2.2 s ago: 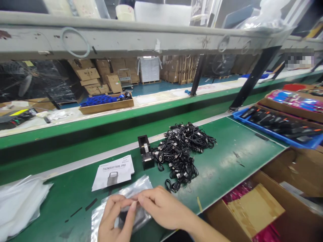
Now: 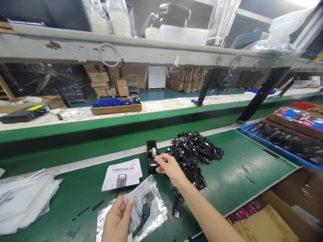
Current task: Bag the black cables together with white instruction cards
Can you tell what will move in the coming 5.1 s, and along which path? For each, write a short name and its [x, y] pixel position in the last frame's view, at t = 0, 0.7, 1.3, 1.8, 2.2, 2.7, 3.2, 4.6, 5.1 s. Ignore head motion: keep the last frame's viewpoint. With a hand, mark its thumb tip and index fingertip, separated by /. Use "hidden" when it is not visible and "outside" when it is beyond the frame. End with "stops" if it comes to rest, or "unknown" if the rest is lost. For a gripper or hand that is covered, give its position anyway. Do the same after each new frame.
white instruction card: [122, 175] [122, 175] [121, 175] [123, 174] [123, 173] [124, 173] [119, 172] [165, 197] [170, 209]
right hand: [155, 157]/[154, 163] [140, 196]/[146, 209] [134, 191]/[130, 181] [135, 186]/[135, 180] [136, 186]/[135, 181] [135, 184]/[134, 182] [123, 185]/[128, 171] [176, 193]/[169, 189] [180, 206]/[175, 204]

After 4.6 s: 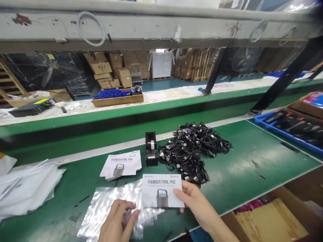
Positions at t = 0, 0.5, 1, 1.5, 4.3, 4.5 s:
white instruction card: [163, 191] [168, 202] [169, 205] [167, 209] hidden [121, 208]
coiled black cable: hidden hidden hidden [171, 186] [155, 204] [151, 210]
left hand: [137, 210]/[135, 210] [140, 209]/[140, 218] stops
right hand: [172, 189]/[167, 184] [177, 202]/[173, 198] [178, 205]/[176, 203] [175, 209]/[172, 203] [164, 214]/[158, 207] [158, 218]/[150, 209]

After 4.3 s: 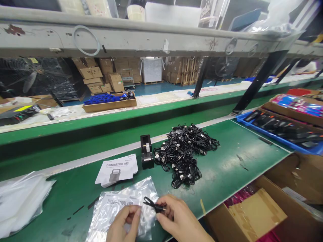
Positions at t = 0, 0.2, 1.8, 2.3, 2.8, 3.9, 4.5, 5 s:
clear plastic bag: hidden [122, 215] hidden [135, 221] [136, 212] [133, 201] [130, 205] [128, 207]
white instruction card: hidden [121, 212] hidden hidden [136, 216] [132, 202] [129, 206] [127, 207]
coiled black cable: [154, 205] [150, 211] hidden hidden [133, 221] [132, 211] [129, 216] [128, 220]
right hand: [162, 214]/[157, 208] [157, 218]/[149, 211] unknown

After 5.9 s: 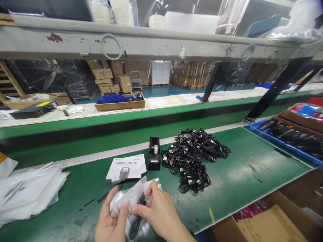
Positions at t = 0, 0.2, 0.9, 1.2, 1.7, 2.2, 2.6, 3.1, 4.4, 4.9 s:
clear plastic bag: [134, 207] [105, 226] hidden hidden hidden hidden hidden hidden hidden hidden
white instruction card: [132, 207] [104, 226] hidden hidden hidden hidden hidden hidden hidden hidden
coiled black cable: [135, 223] [115, 236] hidden hidden hidden hidden hidden hidden hidden hidden
white instruction card: [126, 167] [126, 167] [125, 169] [125, 169] [129, 173] [182, 192] [179, 199] [176, 220] hidden hidden
right hand: [135, 211]/[147, 196] [135, 218]/[138, 202] [134, 180]/[135, 178] [134, 180]/[134, 178] [145, 175]/[151, 154] [192, 196]/[187, 194] [189, 204]/[183, 200] [186, 219]/[185, 226] [178, 164]/[174, 164] [174, 176]/[169, 177]

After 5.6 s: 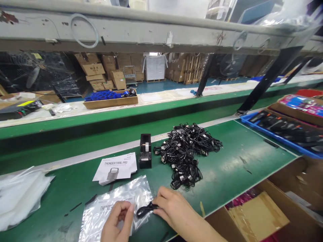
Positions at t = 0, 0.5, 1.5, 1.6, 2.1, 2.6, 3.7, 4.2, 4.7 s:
clear plastic bag: [116, 212] [111, 216] [121, 221] [124, 217] [128, 214] [128, 210] [104, 226] hidden hidden
white instruction card: [112, 215] [109, 222] [126, 220] [128, 216] [130, 216] [129, 209] [106, 223] hidden hidden
coiled black cable: [146, 210] [116, 220] [122, 235] [124, 230] [129, 227] [130, 223] [112, 233] hidden hidden
white instruction card: [115, 168] [115, 168] [115, 168] [115, 168] [115, 168] [115, 168] [115, 168] [115, 167] [128, 223]
left hand: [135, 207]/[133, 211] [126, 210]/[126, 215] [120, 201]/[127, 196] [118, 199]/[125, 192] [123, 195]/[123, 187] [123, 199]/[125, 194] [99, 221]/[99, 214] unknown
right hand: [155, 211]/[154, 208] [132, 217]/[130, 225] [140, 211]/[137, 187] [138, 196]/[136, 191] [149, 190]/[135, 197] [146, 151]/[144, 156] [128, 212]/[139, 213] [131, 173]/[128, 178] [144, 211]/[145, 199]

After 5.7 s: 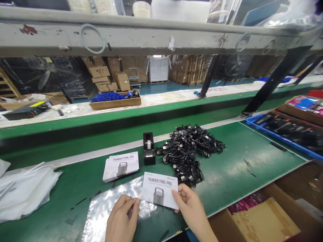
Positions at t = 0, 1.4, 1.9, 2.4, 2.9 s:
clear plastic bag: [117, 210] hidden hidden [126, 205] [119, 210]
white instruction card: [160, 190] hidden hidden [114, 207] [116, 209]
coiled black cable: hidden hidden hidden [190, 185] [148, 204]
right hand: [170, 192]/[173, 198] [152, 200]/[151, 205] [203, 169]/[198, 165] [191, 189]/[191, 189] [157, 207]/[156, 204]

